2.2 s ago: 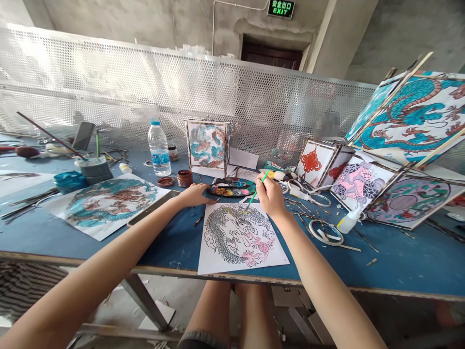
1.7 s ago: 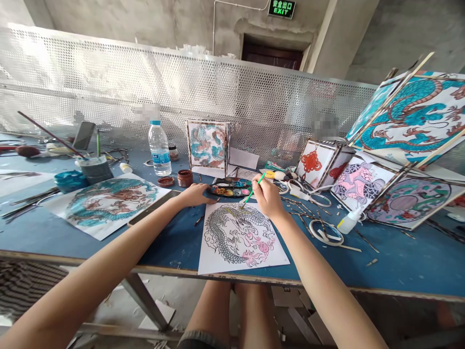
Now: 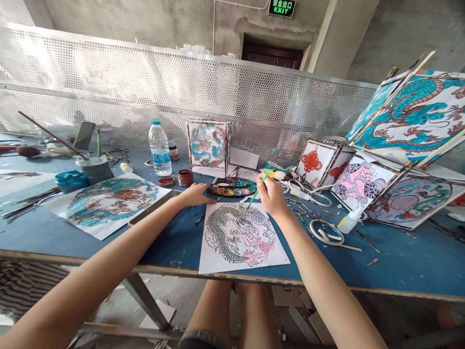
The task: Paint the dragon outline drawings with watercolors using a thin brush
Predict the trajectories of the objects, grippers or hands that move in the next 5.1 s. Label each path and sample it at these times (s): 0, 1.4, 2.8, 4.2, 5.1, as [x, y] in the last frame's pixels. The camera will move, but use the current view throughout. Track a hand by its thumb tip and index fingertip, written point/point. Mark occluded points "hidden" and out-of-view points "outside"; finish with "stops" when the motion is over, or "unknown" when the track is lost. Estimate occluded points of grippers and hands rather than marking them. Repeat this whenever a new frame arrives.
thin green paintbrush: [258, 189] [256, 187] [259, 186] [247, 189] [249, 188]
right hand: [258, 180]/[255, 185] [257, 178]/[254, 181] [261, 175]/[257, 179] [246, 183]/[245, 188] [249, 181]/[248, 187]

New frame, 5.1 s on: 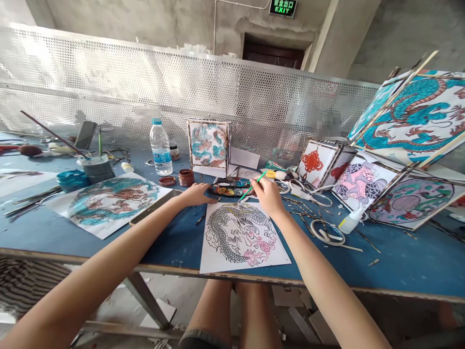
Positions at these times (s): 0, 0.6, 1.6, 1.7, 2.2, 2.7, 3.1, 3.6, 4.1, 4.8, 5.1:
thin green paintbrush: [251, 188] [252, 187] [252, 188] [253, 188] [256, 185] [259, 185] [257, 186] [253, 188] [258, 185] stops
right hand: [250, 181]/[249, 187] [253, 180]/[252, 185] [254, 179]/[253, 186] [254, 179]/[253, 187] [256, 178]/[255, 186] [257, 178]/[257, 187] [256, 178]/[255, 185] [255, 178]/[253, 186] [258, 177]/[256, 184] [257, 178]/[256, 185] [261, 176]/[259, 182]

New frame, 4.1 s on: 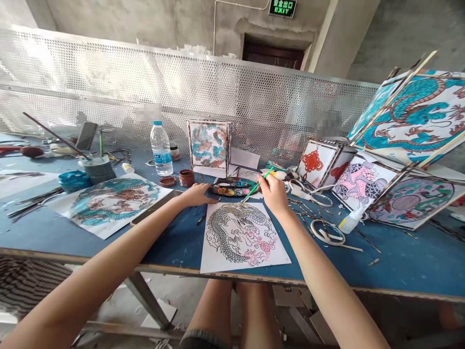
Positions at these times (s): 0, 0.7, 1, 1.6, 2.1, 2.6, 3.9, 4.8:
thin green paintbrush: [258, 185] [258, 186] [260, 184] [247, 186] [250, 184] [263, 186] [261, 186] [260, 191]
right hand: [258, 177]/[256, 184] [257, 178]/[256, 185] [261, 176]/[259, 182] [248, 184]/[243, 186] [253, 181]/[249, 184] [265, 176]/[258, 182] [265, 174]/[261, 180] [261, 177]/[258, 184]

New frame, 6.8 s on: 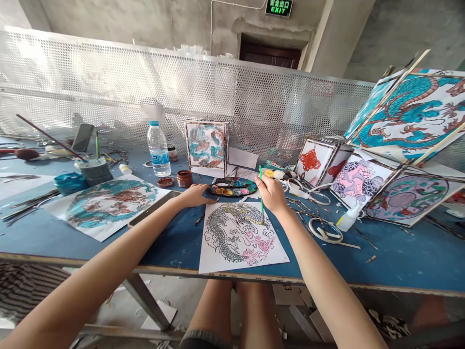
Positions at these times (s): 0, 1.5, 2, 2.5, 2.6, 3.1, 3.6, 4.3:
right hand: [256, 178]/[260, 189] [254, 180]/[257, 189] [252, 177]/[251, 184] [262, 173]/[259, 182] [260, 175]/[258, 182] stops

